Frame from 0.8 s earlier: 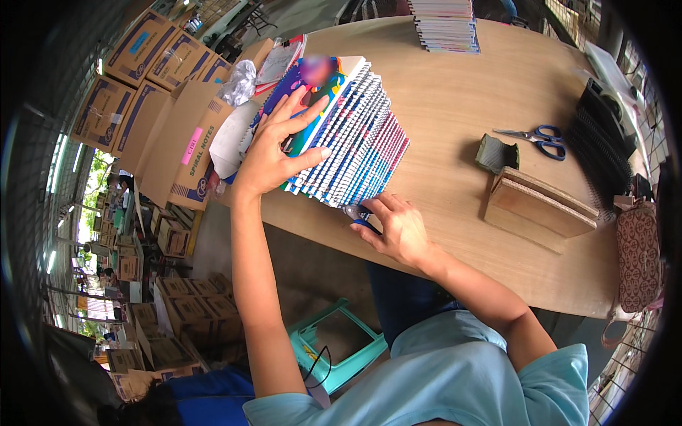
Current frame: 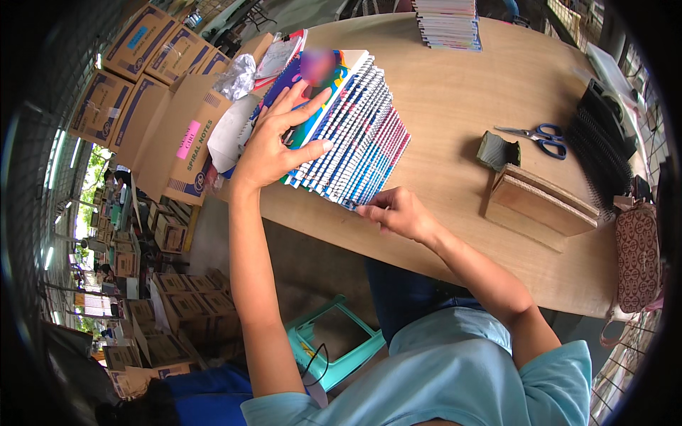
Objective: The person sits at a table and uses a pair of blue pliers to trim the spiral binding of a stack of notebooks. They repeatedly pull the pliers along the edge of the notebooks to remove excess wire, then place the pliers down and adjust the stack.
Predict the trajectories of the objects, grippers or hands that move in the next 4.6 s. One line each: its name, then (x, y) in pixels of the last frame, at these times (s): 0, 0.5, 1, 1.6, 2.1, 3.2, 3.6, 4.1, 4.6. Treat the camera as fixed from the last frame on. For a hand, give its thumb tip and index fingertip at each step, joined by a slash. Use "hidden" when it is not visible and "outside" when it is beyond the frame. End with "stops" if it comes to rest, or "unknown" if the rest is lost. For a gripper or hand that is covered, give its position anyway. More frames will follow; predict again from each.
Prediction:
blue-handled pliers: (367, 211) (374, 217) (376, 217) (376, 217) (381, 217) (384, 209) (384, 211) (381, 215) (381, 219)
right hand: (362, 211)/(368, 210) (367, 211)/(373, 217) (372, 217)/(379, 219) (370, 226)/(379, 214) (378, 224)/(384, 212) (381, 217)/(390, 211) (382, 219)/(391, 211) (383, 224)/(392, 212) (385, 229)/(394, 216)

